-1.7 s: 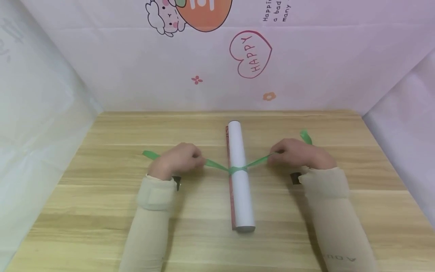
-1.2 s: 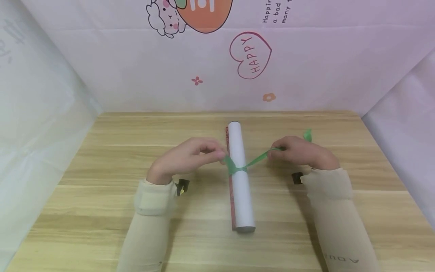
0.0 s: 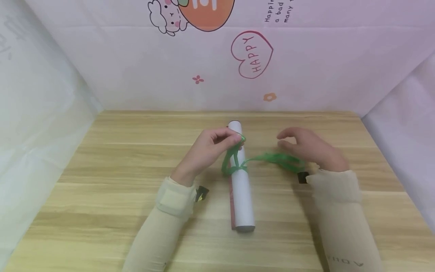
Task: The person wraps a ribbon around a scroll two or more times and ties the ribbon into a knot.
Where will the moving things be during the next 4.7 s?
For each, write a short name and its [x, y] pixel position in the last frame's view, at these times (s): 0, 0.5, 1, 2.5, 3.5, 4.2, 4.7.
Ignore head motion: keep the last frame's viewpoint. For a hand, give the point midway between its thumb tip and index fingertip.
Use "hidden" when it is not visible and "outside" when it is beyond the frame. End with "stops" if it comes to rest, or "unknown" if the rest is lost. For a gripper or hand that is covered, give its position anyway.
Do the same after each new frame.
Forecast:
left hand: [245, 141] [246, 141] [245, 139] [241, 132] [237, 130] [234, 129] [235, 136]
right hand: [278, 142] [254, 163] [258, 166] [253, 131] [246, 130] [250, 127] [251, 132]

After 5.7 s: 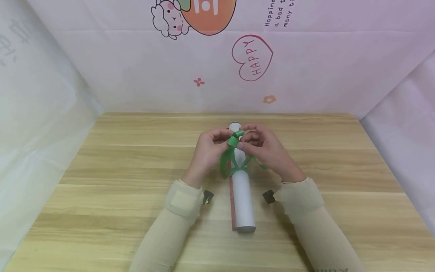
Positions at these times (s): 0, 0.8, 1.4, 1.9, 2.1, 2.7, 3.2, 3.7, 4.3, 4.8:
green ribbon: [239, 166] [238, 165] [239, 166] [239, 167] [239, 167] [242, 166] [242, 164] [242, 163] [243, 155] [241, 155]
left hand: [240, 139] [246, 142] [238, 137] [238, 138] [238, 140] [242, 142] [243, 151] [244, 148] [235, 150] [228, 157]
right hand: [243, 139] [245, 140] [247, 137] [247, 139] [246, 139] [248, 139] [248, 140] [247, 142] [259, 141] [271, 146]

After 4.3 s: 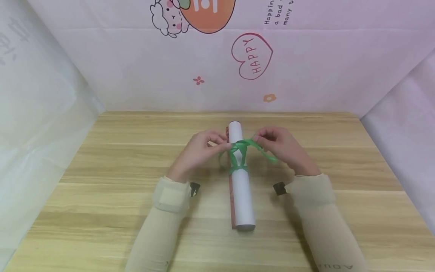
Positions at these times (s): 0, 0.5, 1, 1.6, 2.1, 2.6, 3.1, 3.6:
green ribbon: [242, 153] [241, 154] [240, 160] [238, 165] [238, 165] [237, 164] [237, 165] hidden
left hand: [234, 149] [228, 156] [222, 165] [221, 168] [216, 169] [210, 168] [206, 171] unknown
right hand: [258, 140] [270, 145] [277, 150] [274, 155] [279, 159] [282, 162] [283, 162] unknown

